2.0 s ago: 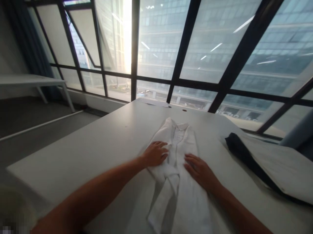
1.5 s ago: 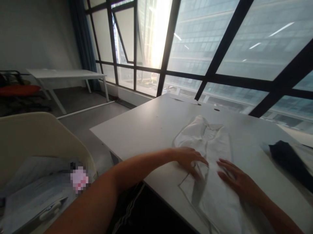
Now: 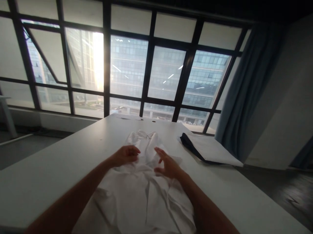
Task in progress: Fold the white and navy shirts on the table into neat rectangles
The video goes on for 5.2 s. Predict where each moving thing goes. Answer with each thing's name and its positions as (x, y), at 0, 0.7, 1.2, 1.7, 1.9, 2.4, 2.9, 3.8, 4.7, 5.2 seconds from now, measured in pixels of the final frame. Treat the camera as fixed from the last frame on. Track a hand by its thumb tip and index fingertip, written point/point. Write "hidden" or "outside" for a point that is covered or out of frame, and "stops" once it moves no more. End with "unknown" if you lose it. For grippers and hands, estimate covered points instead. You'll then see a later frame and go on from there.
white button-up shirt: (139, 185) (146, 174) (140, 176) (142, 177) (148, 172) (148, 165) (148, 166) (149, 172) (149, 168) (148, 172)
left hand: (137, 157)/(139, 153) (126, 155)/(124, 156) (126, 151)/(120, 154) (127, 131)/(127, 134) (145, 143)/(145, 140) (148, 146)/(147, 144) (148, 145)/(146, 147) (148, 144)/(149, 146) (146, 148)/(145, 150) (146, 154)/(146, 152)

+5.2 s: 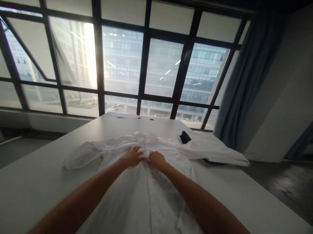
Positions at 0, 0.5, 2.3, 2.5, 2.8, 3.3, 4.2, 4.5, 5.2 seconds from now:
white button-up shirt: (147, 179) (148, 182) (104, 155) hidden hidden hidden (100, 134) stops
white button-up shirt: (213, 143) (213, 143) (213, 143) (213, 143) (216, 147) (216, 146) (150, 152) (151, 163) (155, 196)
left hand: (144, 158)/(145, 155) (147, 159)/(147, 160) (120, 157)/(117, 149) unknown
right hand: (147, 158)/(150, 159) (155, 155)/(155, 158) unknown

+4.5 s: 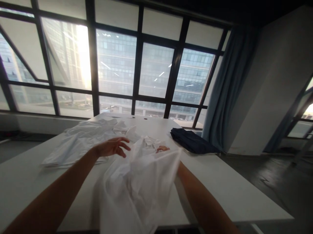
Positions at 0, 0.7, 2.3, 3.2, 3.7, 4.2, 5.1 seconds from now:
white button-up shirt: (143, 152) (145, 178) (141, 176) (138, 165) (138, 155) (137, 157) (139, 153)
left hand: (123, 144)/(127, 148) (115, 145)/(114, 146) (76, 125)/(81, 124) (137, 141)/(135, 141) (135, 136)/(134, 135) (133, 141)/(130, 140) (136, 122)/(136, 121)

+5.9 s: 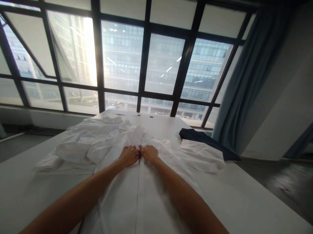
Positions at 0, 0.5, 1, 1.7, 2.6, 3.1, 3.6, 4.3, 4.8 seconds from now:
white button-up shirt: (139, 181) (142, 180) (141, 182) (141, 183) (142, 182) (144, 180) (143, 178) (139, 192) (137, 191)
left hand: (139, 154)/(139, 154) (143, 149)/(143, 151) (142, 149)/(141, 152) (142, 150)/(143, 153) (141, 152)/(141, 155) (140, 147)/(140, 149) (143, 138)/(143, 139) (136, 171)/(137, 166) (137, 162)/(137, 164)
right hand: (141, 146)/(145, 150) (145, 147)/(146, 153) (144, 150)/(144, 152) (145, 150)/(144, 152) (145, 151)/(146, 155) (152, 145)/(152, 149) (146, 155)/(150, 161) (146, 160)/(151, 164) unknown

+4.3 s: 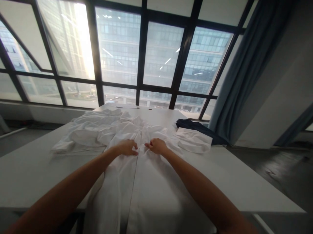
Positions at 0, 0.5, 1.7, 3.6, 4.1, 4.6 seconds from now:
white button-up shirt: (139, 169) (136, 168) (138, 165) (138, 143) (116, 110) (105, 128)
left hand: (137, 153)/(137, 150) (138, 146)/(138, 148) (142, 139)/(143, 143) (115, 130)/(113, 128) unknown

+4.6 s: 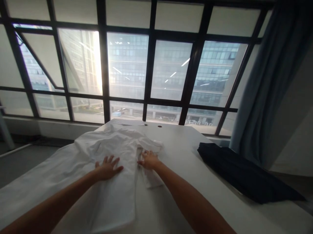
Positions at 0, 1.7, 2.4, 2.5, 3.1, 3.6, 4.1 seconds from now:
navy shirt: (242, 172) outside outside outside outside outside outside
left hand: (121, 165)/(118, 156) outside outside/(141, 233) outside (144, 180)/(143, 174) (135, 182)/(140, 173) (164, 205)/(162, 207)
right hand: (138, 162)/(141, 154) (206, 171)/(193, 172) (238, 182)/(238, 184) (241, 185)/(244, 178) (206, 178)/(202, 174) (180, 202)/(186, 199) (172, 196)/(179, 204)

